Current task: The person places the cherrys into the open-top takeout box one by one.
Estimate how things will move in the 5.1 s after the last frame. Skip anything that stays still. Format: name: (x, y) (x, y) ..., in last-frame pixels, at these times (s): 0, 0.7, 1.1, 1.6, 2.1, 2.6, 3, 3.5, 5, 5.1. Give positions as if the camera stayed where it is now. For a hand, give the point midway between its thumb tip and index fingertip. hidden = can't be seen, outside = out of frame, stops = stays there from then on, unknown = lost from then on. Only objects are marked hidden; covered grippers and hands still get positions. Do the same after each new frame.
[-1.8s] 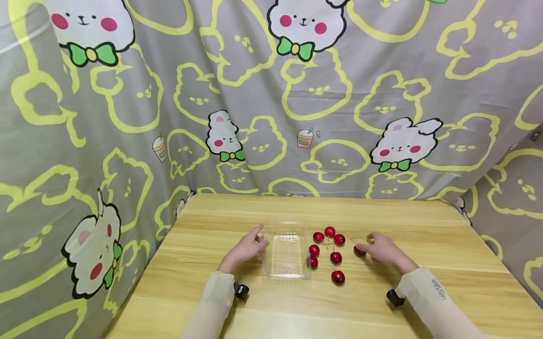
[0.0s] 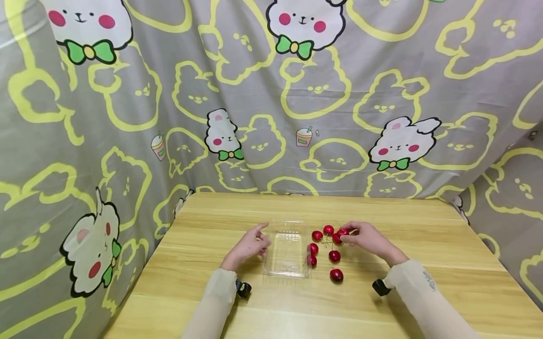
red cherry: (344, 233) (326, 230) (319, 231) (311, 234) (302, 236) (296, 239) (294, 239) (292, 240) (286, 241) (286, 240)
right hand: (341, 236) (325, 231) (319, 235) (307, 239) (301, 237) (296, 240) (293, 240) (289, 247) (284, 244) (285, 243)

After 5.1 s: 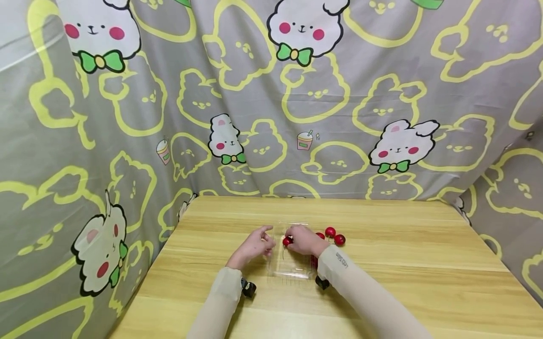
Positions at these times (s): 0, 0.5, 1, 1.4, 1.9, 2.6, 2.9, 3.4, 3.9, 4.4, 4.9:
right hand: (287, 244) (285, 242) (284, 240) (284, 239) (284, 238) (284, 238) (286, 237) (298, 235) (319, 238) (332, 249) (335, 257)

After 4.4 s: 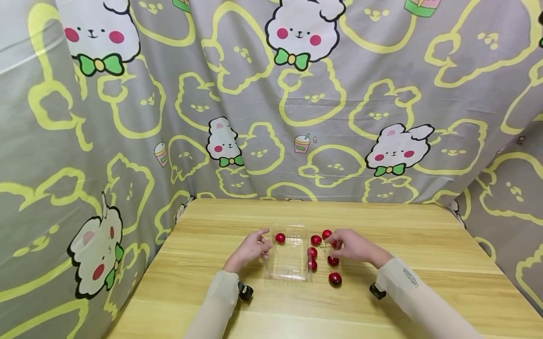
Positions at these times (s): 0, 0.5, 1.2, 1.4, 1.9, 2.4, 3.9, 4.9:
red cherry: (333, 261) (333, 261) (333, 259) (332, 258) (333, 250) (328, 243) (311, 237) (295, 238)
right hand: (329, 251) (332, 259) (332, 262) (332, 263) (332, 255) (327, 247) (308, 240) (292, 239)

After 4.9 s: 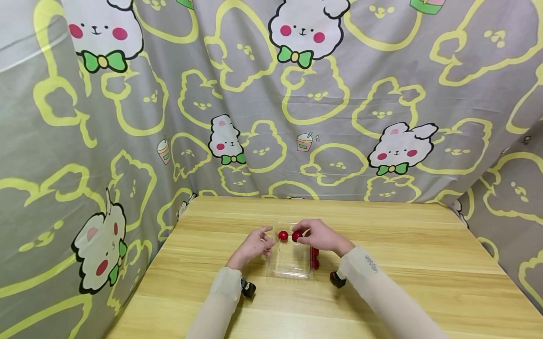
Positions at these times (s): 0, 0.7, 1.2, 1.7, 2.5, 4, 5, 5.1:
red cherry: (297, 236) (290, 242) (287, 243) (287, 246) (285, 246) stops
right hand: (294, 238) (289, 245) (286, 248) (286, 251) (287, 248) (284, 248) (292, 243) (296, 241)

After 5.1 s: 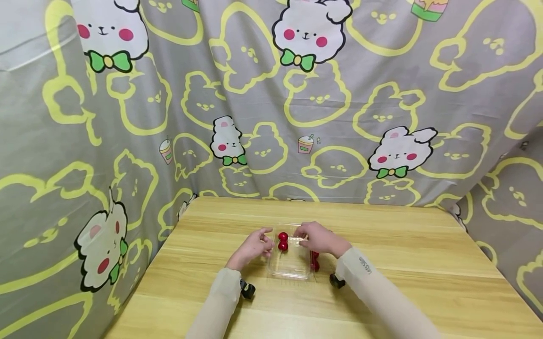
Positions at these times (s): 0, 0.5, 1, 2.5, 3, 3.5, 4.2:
red cherry: hidden (336, 279) (336, 279) (337, 264) (333, 257) (332, 251) (322, 245)
right hand: (297, 242) (319, 250) (331, 270) (335, 270) (331, 262) (326, 255) (318, 251)

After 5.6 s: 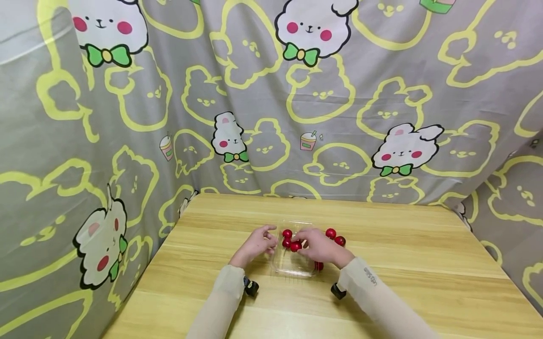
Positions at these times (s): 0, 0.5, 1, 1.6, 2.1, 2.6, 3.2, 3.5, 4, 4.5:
red cherry: (295, 246) (290, 249) (289, 250) (289, 251) (288, 252) (286, 252) stops
right hand: (294, 249) (288, 252) (287, 253) (288, 255) (288, 256) (287, 257) (285, 257) (285, 257) (285, 257) (293, 248)

